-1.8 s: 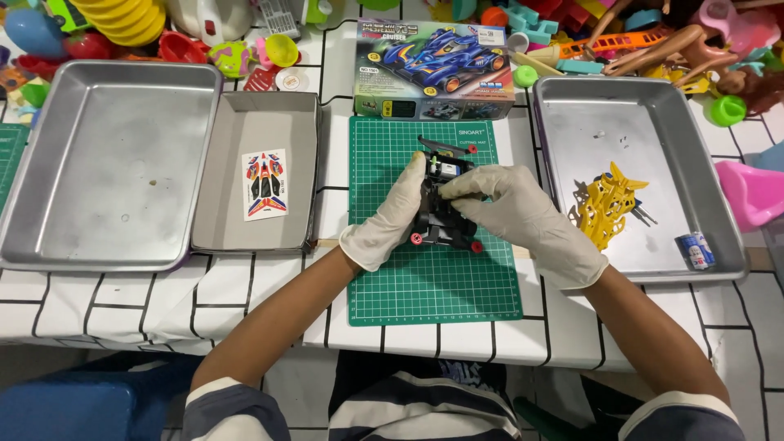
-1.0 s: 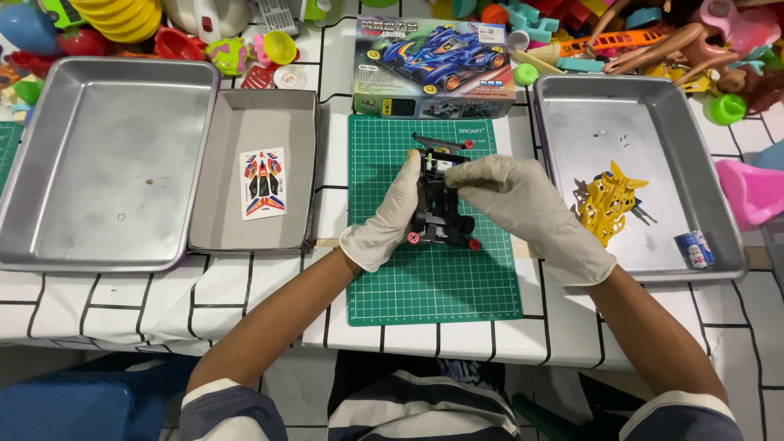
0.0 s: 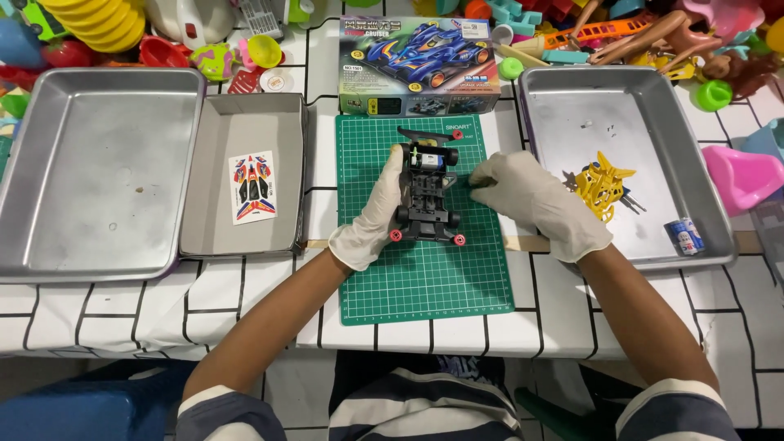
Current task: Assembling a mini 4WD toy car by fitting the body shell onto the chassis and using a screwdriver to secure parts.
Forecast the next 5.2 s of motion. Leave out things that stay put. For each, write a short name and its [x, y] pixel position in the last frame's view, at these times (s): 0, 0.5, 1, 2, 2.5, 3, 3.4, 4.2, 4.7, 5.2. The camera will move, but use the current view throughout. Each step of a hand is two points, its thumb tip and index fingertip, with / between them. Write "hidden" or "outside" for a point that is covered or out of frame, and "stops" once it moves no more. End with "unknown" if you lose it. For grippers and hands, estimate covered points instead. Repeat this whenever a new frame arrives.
black toy car chassis with red rollers: [426, 187] [433, 189] [433, 192] [431, 201] [431, 204] [438, 198] [441, 193] [435, 188] [454, 209] [447, 190]
yellow toy car body shell: [599, 187] [599, 187] [604, 176] [433, 194] [432, 198] [437, 194] [439, 191] [432, 187] [456, 204] [451, 188]
small black plastic clip: [475, 184] [470, 189] [470, 189] [470, 189] [470, 189] [470, 189] [470, 189] [497, 145] hidden hidden
left hand: [396, 140]/[433, 146] [404, 146]/[446, 151] [404, 147]/[448, 152] [412, 149]/[447, 154] [413, 151]/[449, 156] [439, 167]/[441, 158] [445, 166]/[440, 156] [438, 161]/[429, 150] [466, 202]/[456, 179] [471, 219]/[457, 172]
right hand: [476, 195]/[469, 182] [599, 164]/[607, 136] [618, 169]/[629, 145] [443, 176]/[446, 145] [441, 180]/[444, 151] [444, 168]/[456, 116] [480, 126]/[482, 116] [504, 157]/[502, 140] [494, 146]/[483, 140] [477, 184]/[471, 166]

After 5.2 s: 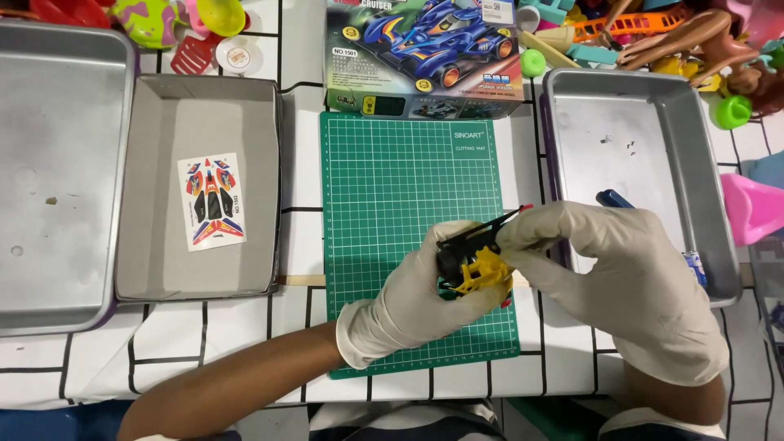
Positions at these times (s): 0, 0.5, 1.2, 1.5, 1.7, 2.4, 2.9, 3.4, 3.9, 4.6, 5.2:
black toy car chassis with red rollers: [468, 251] [464, 257] [465, 262] [466, 261] [464, 262] [468, 262] [463, 257] [464, 253] [452, 240] [451, 240] [458, 252]
yellow toy car body shell: [484, 271] [479, 276] [481, 276] [482, 276] [479, 277] [482, 279] [475, 273] [468, 257] [453, 240] [453, 240] [459, 254]
left hand: [498, 293]/[481, 228] [496, 292]/[475, 228] [496, 297]/[477, 234] [497, 298]/[478, 232] [498, 298]/[480, 235] [498, 297]/[478, 238] [492, 286]/[470, 228] [483, 243]/[469, 208] [462, 226]/[455, 199] [472, 225]/[454, 199] [475, 242]/[464, 217]
right hand: [513, 259]/[510, 241] [510, 258]/[483, 249] [509, 251]/[489, 220] [525, 256]/[496, 218] [506, 268]/[499, 225] [510, 261]/[500, 216] [490, 247]/[483, 218] [546, 173]/[536, 151] [670, 187]/[648, 178] [635, 151]/[639, 133] [658, 137]/[642, 128]

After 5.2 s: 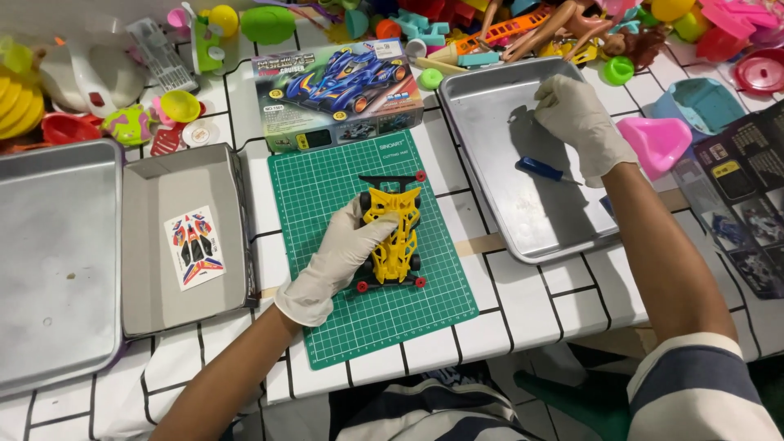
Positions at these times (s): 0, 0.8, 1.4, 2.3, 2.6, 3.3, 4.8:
black toy car chassis with red rollers: [391, 233] [391, 255] stops
yellow toy car body shell: [392, 234] [393, 252] stops
left hand: [398, 219]/[392, 205] [411, 233]/[408, 220] stops
right hand: [549, 106]/[537, 103] [435, 205]/[438, 188] [434, 204]/[442, 201] [434, 202]/[435, 201] [437, 202]/[437, 199] [439, 201]/[432, 207] [438, 203]/[428, 206]

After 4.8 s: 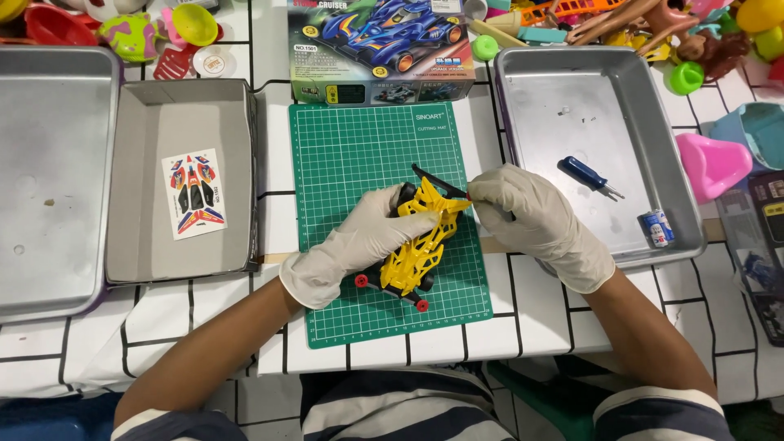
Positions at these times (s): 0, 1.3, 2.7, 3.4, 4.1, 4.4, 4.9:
black toy car chassis with red rollers: [416, 241] [415, 218] [398, 197] stops
yellow toy car body shell: [420, 238] [416, 217] [398, 192] stops
left hand: [446, 225]/[442, 209] [422, 193]/[422, 184] [403, 161]/[389, 163] stops
right hand: [478, 194]/[468, 196] [593, 117]/[582, 108] [453, 229]/[460, 227] [454, 230]/[456, 234] [454, 239]/[450, 225] [455, 235]/[452, 225] [458, 234]/[455, 226]

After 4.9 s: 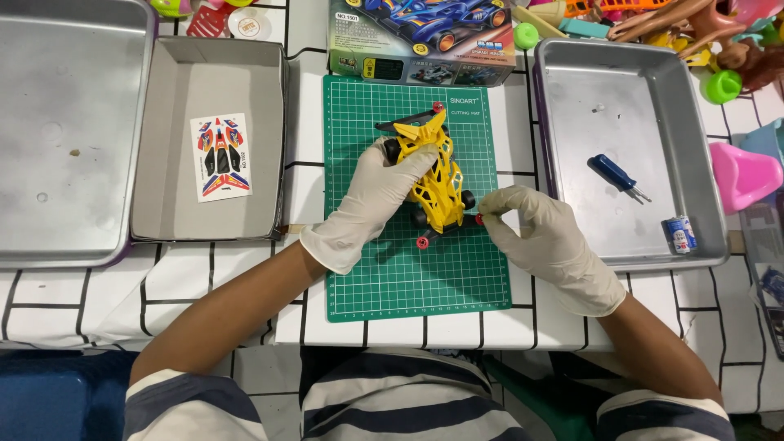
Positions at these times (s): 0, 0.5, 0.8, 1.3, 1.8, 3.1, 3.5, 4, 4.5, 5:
right hand: [488, 219]/[487, 209] [488, 215]/[476, 209] [484, 215]/[473, 210] [482, 216]/[471, 204] [485, 215]/[477, 215] [482, 217]/[476, 211] [483, 220]/[475, 213] [484, 218]/[475, 212] [491, 214]/[482, 215] [488, 220]/[475, 219]

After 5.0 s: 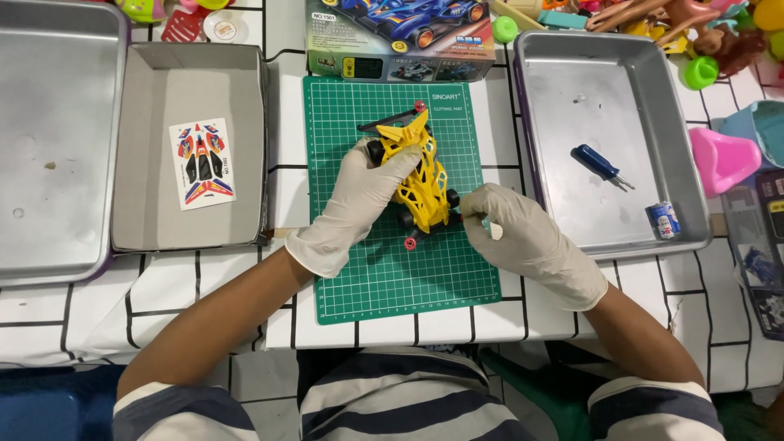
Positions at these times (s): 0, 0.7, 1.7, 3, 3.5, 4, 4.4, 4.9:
black toy car chassis with red rollers: [414, 178] [409, 166] [411, 166] [405, 163] stops
yellow toy car body shell: [415, 173] [414, 161] [416, 160] [410, 156] stops
left hand: [426, 145]/[407, 144] [410, 144]/[392, 131] [411, 142]/[403, 133] [407, 136]/[381, 133] stops
right hand: [475, 215]/[461, 215] [602, 97]/[604, 85] [574, 105]/[580, 91] [427, 223]/[436, 218] [431, 223]/[431, 213] [428, 221]/[426, 215] stops

